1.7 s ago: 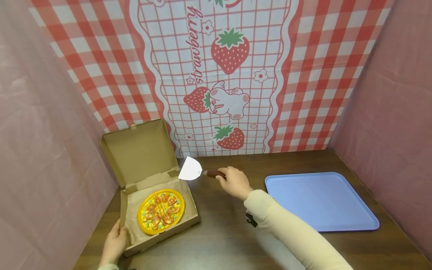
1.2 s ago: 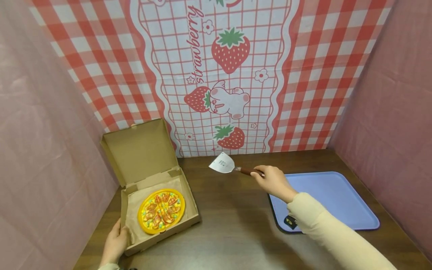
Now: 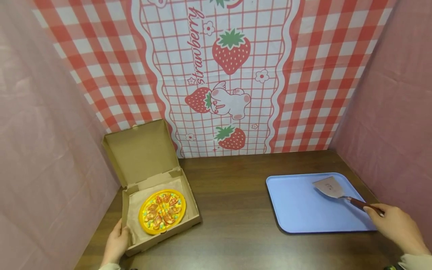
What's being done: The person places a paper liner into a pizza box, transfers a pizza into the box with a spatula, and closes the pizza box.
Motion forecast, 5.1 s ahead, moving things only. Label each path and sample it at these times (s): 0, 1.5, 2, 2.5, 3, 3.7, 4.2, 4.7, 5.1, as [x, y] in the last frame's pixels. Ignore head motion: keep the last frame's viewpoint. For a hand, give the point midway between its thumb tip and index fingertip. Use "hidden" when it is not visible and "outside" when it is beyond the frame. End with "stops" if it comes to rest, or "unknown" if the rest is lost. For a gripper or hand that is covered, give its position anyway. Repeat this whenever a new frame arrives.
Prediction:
metal spatula with wooden handle: [348, 199] [357, 210] stops
right hand: [368, 205] [380, 216] [344, 199] [283, 185] [244, 183] [207, 192] [199, 198] [198, 199] [200, 202]

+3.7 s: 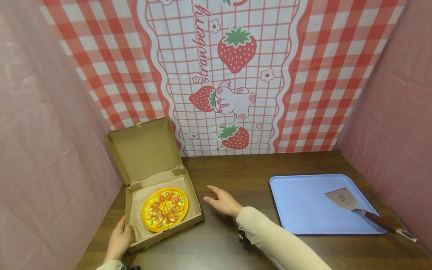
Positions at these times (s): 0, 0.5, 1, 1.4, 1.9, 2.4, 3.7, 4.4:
cardboard pizza box: [159, 191] [159, 191] [159, 190] [162, 191] [169, 190] [176, 190] [198, 190] [212, 191]
yellow toy pizza: [165, 209] [165, 209] [165, 209] [168, 210] [173, 210] [181, 210] [201, 211] [214, 212]
brown paper liner: [161, 207] [161, 207] [162, 207] [165, 208] [171, 208] [178, 207] [199, 208] [212, 210]
left hand: [132, 217] [133, 216] [133, 216] [135, 216] [142, 215] [149, 212] [171, 210] [184, 209]
right hand: [210, 191] [202, 197] [201, 198] [203, 201] [209, 203] [216, 203] [238, 206] [252, 209]

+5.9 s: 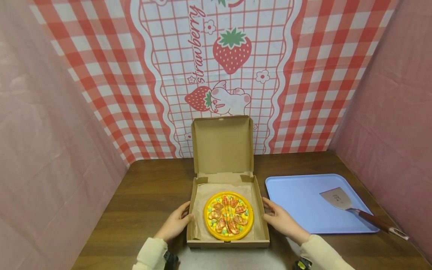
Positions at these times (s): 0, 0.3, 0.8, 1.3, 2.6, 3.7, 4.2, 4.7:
cardboard pizza box: [225, 194] [225, 193] [225, 193] [225, 193] [226, 193] [226, 197] [227, 203] [227, 208]
left hand: [197, 207] [194, 194] [195, 173] [201, 167] [199, 164] [194, 167] [195, 173] unknown
right hand: [266, 206] [265, 193] [261, 169] [256, 166] [259, 163] [263, 163] [261, 170] [263, 174]

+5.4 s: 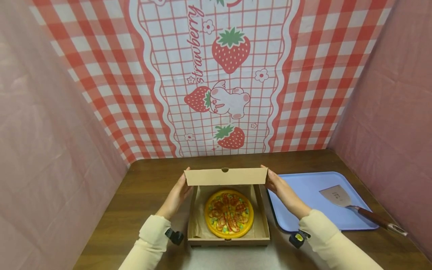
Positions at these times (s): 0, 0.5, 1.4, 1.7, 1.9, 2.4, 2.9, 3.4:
left hand: [192, 171] [198, 182] [200, 201] [201, 208] [202, 211] stops
right hand: [268, 168] [264, 181] [262, 201] [262, 209] [262, 212] stops

